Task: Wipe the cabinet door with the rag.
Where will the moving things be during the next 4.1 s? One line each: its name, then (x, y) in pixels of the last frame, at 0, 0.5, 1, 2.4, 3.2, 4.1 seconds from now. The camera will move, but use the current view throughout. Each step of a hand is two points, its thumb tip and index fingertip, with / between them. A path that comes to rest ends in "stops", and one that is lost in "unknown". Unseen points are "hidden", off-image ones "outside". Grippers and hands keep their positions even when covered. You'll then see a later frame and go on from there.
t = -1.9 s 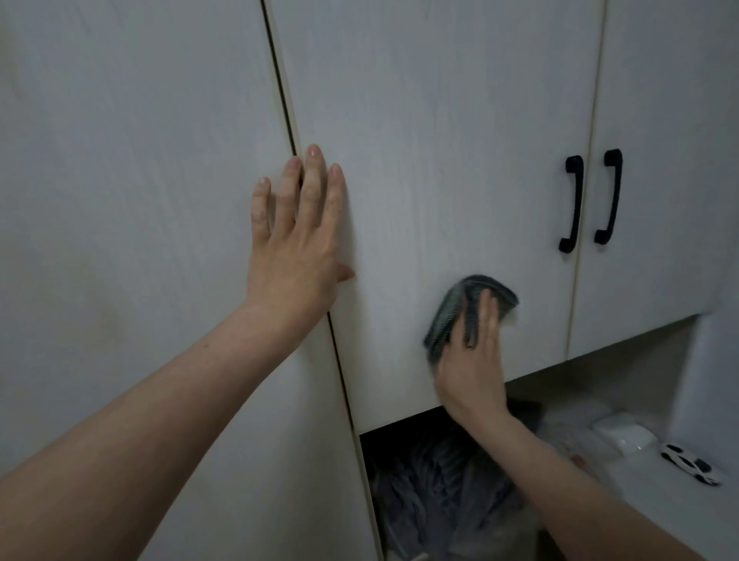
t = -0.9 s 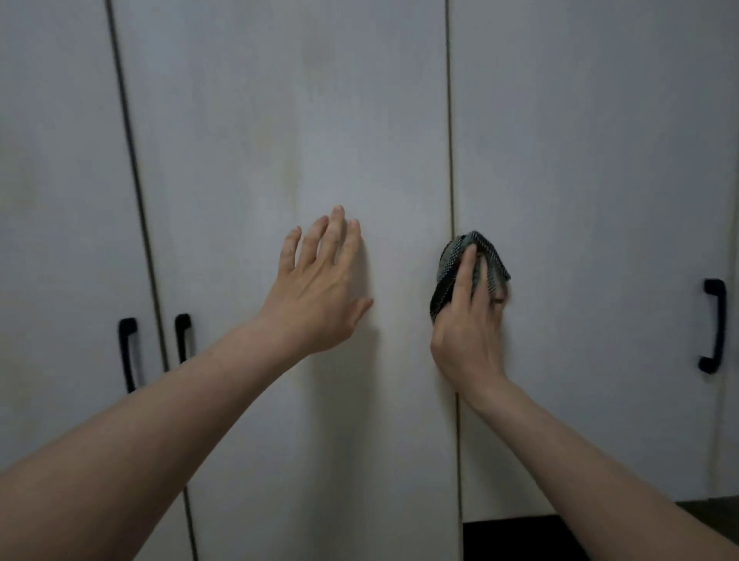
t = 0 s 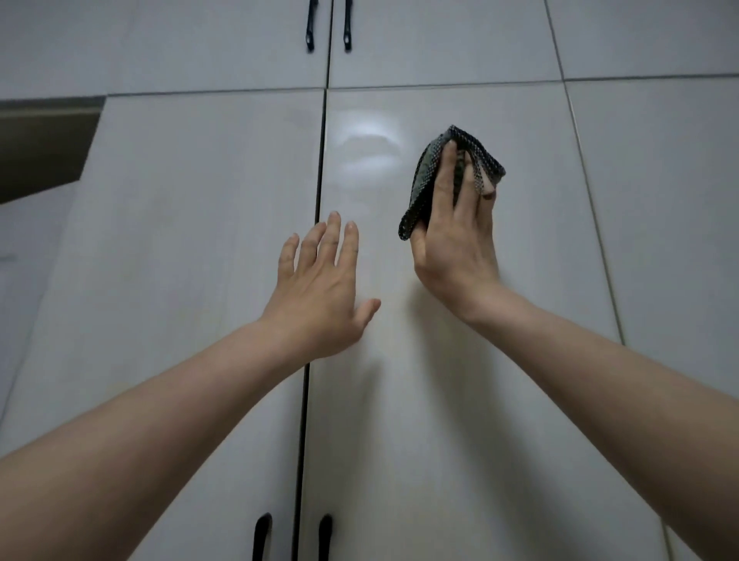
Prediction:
dark gray-green rag: (450, 176) (401, 114) (377, 149) (485, 160) (391, 117) (426, 252)
left hand: (378, 291)/(349, 213) (348, 217)/(328, 161) (355, 229)/(341, 178) (344, 269)/(329, 221) (353, 253)/(331, 205) (343, 275)/(325, 228)
right hand: (424, 215)/(457, 144) (377, 153)/(403, 82) (358, 161)/(365, 127) (459, 166)/(479, 135) (370, 126)/(379, 95) (409, 271)/(416, 228)

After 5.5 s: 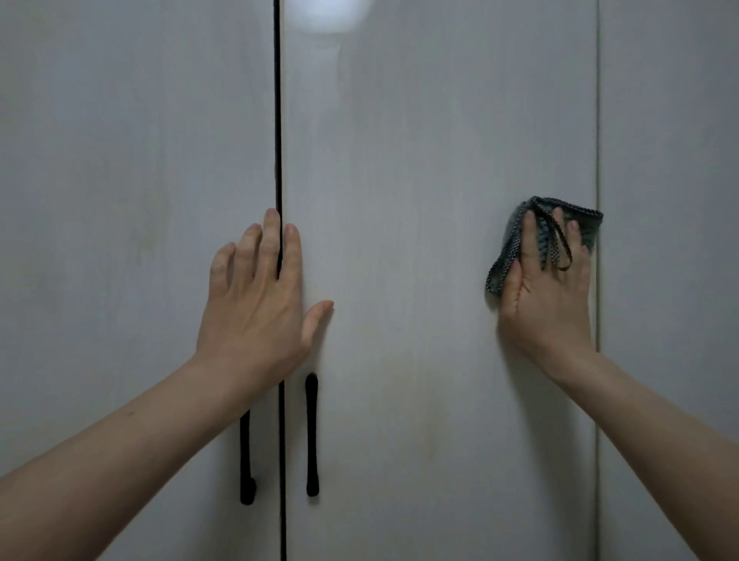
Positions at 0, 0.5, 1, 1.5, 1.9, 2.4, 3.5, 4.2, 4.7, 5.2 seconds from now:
dark gray-green rag: (543, 241) (363, 306) (481, 355) (388, 453) (463, 461) (439, 515) outside outside (346, 496) (157, 201)
left hand: (324, 298)/(283, 227) (311, 367)/(278, 299) (321, 417)/(284, 334) (317, 482)/(292, 389) (306, 534)/(288, 432) outside/(284, 478) outside/(285, 500) outside/(273, 540) outside/(135, 466) (1, 287)/outside
right hand: (518, 264)/(536, 214) (335, 342)/(335, 288) (455, 380)/(466, 331) (352, 477)/(371, 426) (434, 487)/(446, 435) (406, 529)/(438, 487) outside outside (314, 509)/(380, 461) (122, 231)/(203, 171)

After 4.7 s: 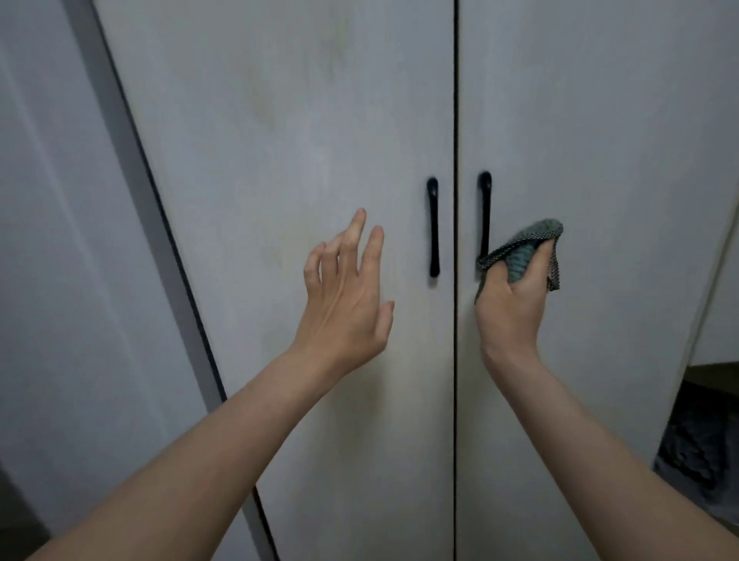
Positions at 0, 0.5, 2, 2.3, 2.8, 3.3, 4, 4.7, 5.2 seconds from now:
dark gray-green rag: (522, 254) outside outside outside outside outside outside outside outside
left hand: (386, 303)/(372, 231) (287, 68)/outside outside outside outside outside outside outside (178, 66)/outside
right hand: (499, 262)/(548, 230) outside outside outside outside outside outside outside (230, 38)/outside

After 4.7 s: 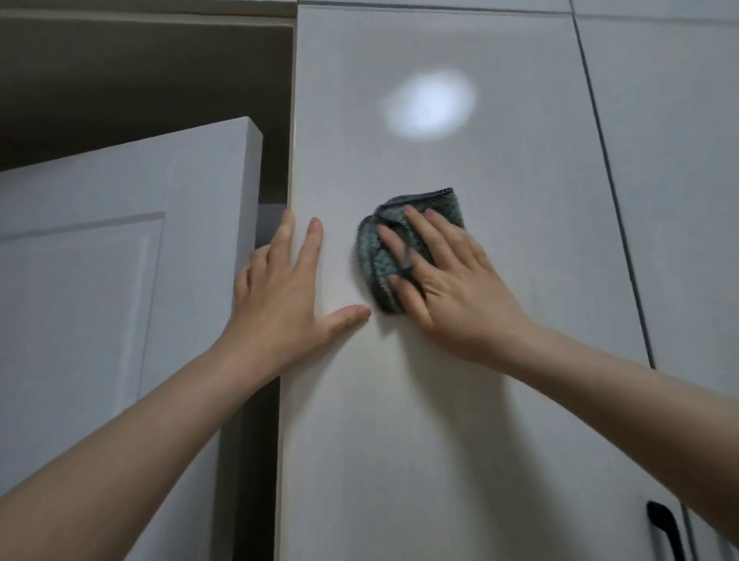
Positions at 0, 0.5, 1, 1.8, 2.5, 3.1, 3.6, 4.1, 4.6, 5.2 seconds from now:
dark gray-green rag: (406, 243) (455, 304) (555, 348) (547, 463) outside outside outside outside outside outside
left hand: (373, 302)/(314, 210) (363, 361)/(307, 264) (335, 430)/(287, 325) (325, 529)/(295, 440) outside/(289, 544) outside outside outside outside outside
right hand: (400, 279)/(394, 228) (420, 336)/(434, 281) (517, 371)/(544, 320) (505, 498)/(532, 436) outside outside outside outside outside outside

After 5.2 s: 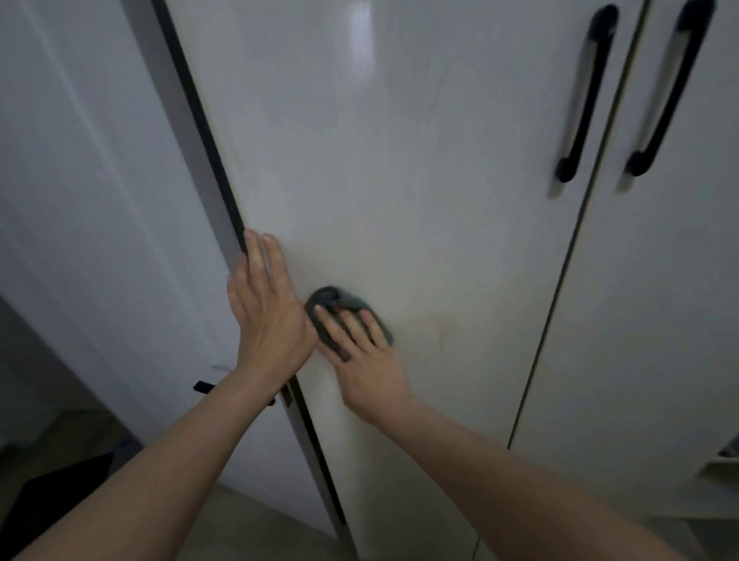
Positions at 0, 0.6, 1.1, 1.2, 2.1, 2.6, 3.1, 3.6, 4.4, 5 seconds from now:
dark gray-green rag: (344, 317) (555, 326) (732, 350) (726, 352) (656, 396) (596, 405) (590, 413) (688, 368) (676, 439) (547, 460)
left hand: (304, 296)/(264, 236) (406, 345)/(387, 283) (532, 367)/(530, 313) (543, 370)/(545, 316) (536, 407)/(558, 362) (524, 410)/(558, 373) (524, 426)/(548, 397) (523, 428)/(539, 396) (507, 451)/(518, 409) (496, 475)/(504, 443)
right hand: (343, 364)/(315, 327) (512, 348)/(547, 312) (693, 340)/outside (686, 345)/(735, 341) (620, 399)/(657, 382) (556, 414)/(583, 386) (554, 418)/(581, 396) (637, 376)/(681, 344) (637, 440)/(676, 419) (524, 471)/(540, 451)

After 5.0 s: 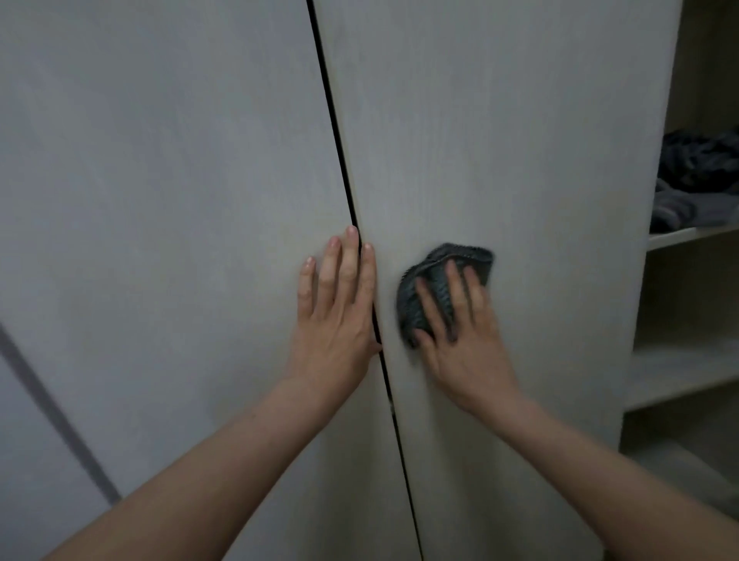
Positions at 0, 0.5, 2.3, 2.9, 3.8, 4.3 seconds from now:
dark gray-green rag: (442, 289) (467, 336) (471, 515) (466, 549) outside outside
left hand: (376, 343)/(356, 249) (368, 391)/(370, 311) (391, 450)/(403, 404) (405, 473)/(414, 435) (407, 476)/(419, 439) (348, 480)/(358, 432)
right hand: (419, 326)/(428, 277) (430, 362)/(456, 320) (458, 510)/(449, 503) (466, 545)/(463, 533) outside/(486, 555) outside

